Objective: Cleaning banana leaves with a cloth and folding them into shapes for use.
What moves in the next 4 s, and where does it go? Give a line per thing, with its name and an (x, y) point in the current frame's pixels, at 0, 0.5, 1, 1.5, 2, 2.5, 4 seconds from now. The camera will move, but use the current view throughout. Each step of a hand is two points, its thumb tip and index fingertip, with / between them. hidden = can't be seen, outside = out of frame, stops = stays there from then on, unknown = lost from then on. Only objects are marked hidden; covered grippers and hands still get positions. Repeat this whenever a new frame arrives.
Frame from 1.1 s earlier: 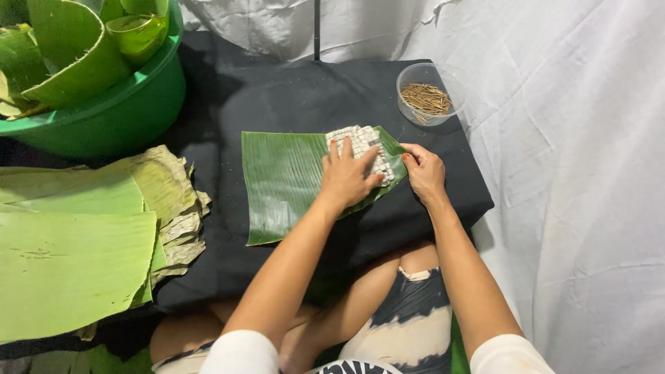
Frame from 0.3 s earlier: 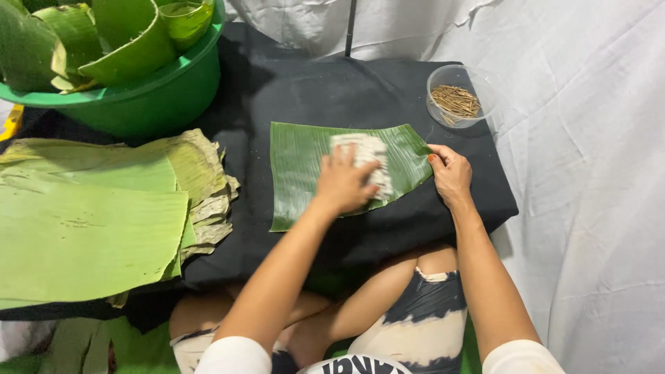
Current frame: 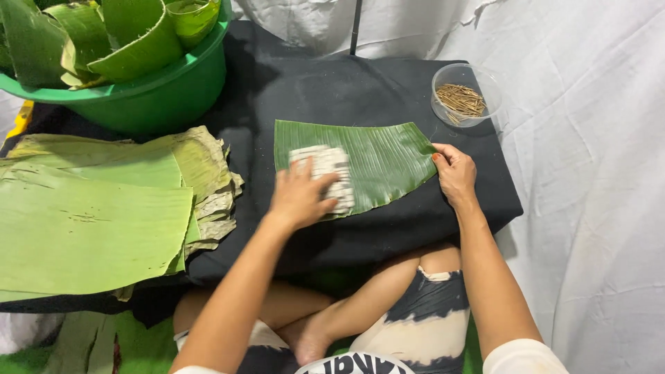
white checkered cloth: (322, 180) (392, 159) (296, 148) (352, 158) (342, 148) (450, 152) (450, 152)
dark green banana leaf piece: (348, 166) (337, 171) (339, 171) (340, 169) (339, 170) (338, 173) (329, 124)
left hand: (334, 202)/(337, 177) (405, 184)/(408, 159) (311, 169)/(307, 145) (361, 180)/(365, 156) (356, 168)/(356, 145) (307, 166)/(299, 147) (262, 140)/(273, 134)
right hand: (437, 158)/(429, 148) (430, 159)/(424, 148) (431, 158)/(424, 146) (433, 157)/(427, 146) (431, 157)/(425, 146) (425, 154)/(423, 141) (432, 136)/(423, 131)

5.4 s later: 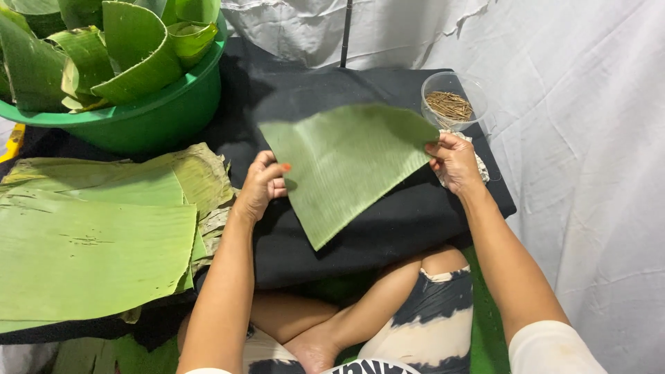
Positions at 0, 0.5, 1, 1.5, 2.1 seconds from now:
dark green banana leaf piece: (343, 166) (355, 194) (339, 182) (338, 188) (341, 177)
left hand: (289, 166)/(284, 156) (311, 184)/(309, 153) (292, 167)/(303, 153) (288, 164)/(308, 157) (302, 175)/(306, 151)
right hand: (424, 145)/(428, 137) (393, 118)/(392, 112) (387, 106)/(389, 93) (368, 112)/(347, 148) (352, 148)/(350, 141)

